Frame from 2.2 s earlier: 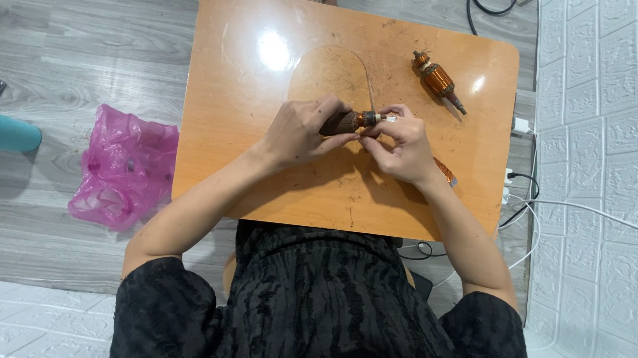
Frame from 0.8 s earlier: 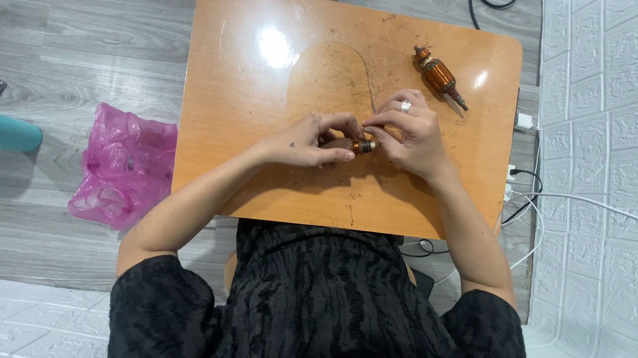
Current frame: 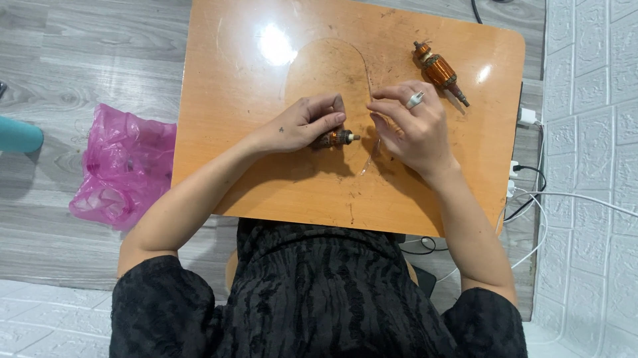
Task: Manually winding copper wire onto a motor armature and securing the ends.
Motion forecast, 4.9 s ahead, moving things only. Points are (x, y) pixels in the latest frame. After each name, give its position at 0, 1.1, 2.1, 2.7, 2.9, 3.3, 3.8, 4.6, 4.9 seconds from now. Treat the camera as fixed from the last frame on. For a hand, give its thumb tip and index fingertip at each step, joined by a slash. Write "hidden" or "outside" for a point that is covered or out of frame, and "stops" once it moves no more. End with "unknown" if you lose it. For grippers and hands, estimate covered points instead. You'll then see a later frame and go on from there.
dark motor armature: (322, 138) (323, 141) (325, 145) (324, 143) (324, 138) (324, 142) (323, 136) (323, 144) (312, 151)
left hand: (342, 118)/(342, 126) (341, 120)/(341, 126) (343, 128)/(340, 132) (340, 120)/(339, 129) (344, 123)/(341, 127) (346, 128)/(343, 131) (339, 113)/(341, 123) (340, 139)/(334, 138) (329, 142)/(321, 150)
right hand: (371, 109)/(370, 107) (376, 115)/(368, 109) (413, 102)/(411, 101) (412, 125)/(411, 126) (398, 117)/(396, 112) (374, 119)/(362, 92) (355, 136)/(363, 117) (369, 139)/(359, 142) (362, 156)/(351, 164)

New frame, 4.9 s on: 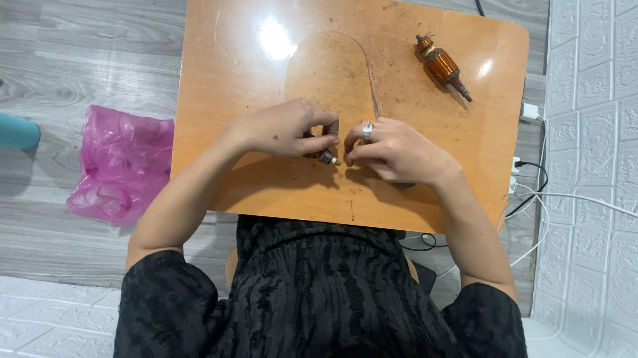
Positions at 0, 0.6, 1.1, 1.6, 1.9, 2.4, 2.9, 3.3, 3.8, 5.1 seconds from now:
dark motor armature: (311, 145) (307, 135) (309, 132) (311, 131) (310, 134) (308, 125) (299, 107) (289, 90) (290, 98) (281, 108)
spool of copper wire: (402, 183) (402, 183) (402, 183) (402, 183) (402, 183) (402, 183) (370, 169) (373, 167) hidden hidden
left hand: (328, 136)/(320, 145) (330, 114)/(322, 128) (333, 108)/(329, 122) (335, 112)/(331, 125) (334, 113)/(328, 129) (331, 97)/(328, 116) (315, 74)/(312, 89) (297, 52)/(299, 70) (304, 66)/(303, 80) (305, 81)/(299, 97)
right hand: (362, 151)/(351, 159) (361, 138)/(343, 136) (351, 134)/(346, 131) (403, 100)/(394, 107) (417, 77)/(408, 79) (390, 96)/(375, 88) (353, 165)/(359, 119) (359, 170)/(364, 145) (349, 166)/(343, 148) (376, 106)/(387, 82)

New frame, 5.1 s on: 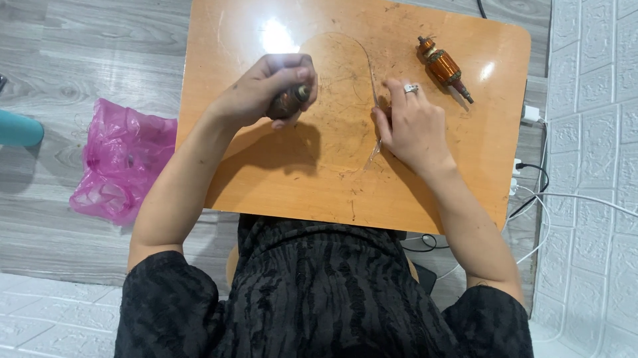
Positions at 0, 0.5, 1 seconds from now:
dark motor armature: (285, 103) (296, 88) (325, 133)
left hand: (309, 77)/(303, 93) (311, 54)/(314, 69) (344, 107)/(344, 122)
right hand: (379, 104)/(390, 80) (354, 119)/(386, 66) (355, 118)/(355, 112)

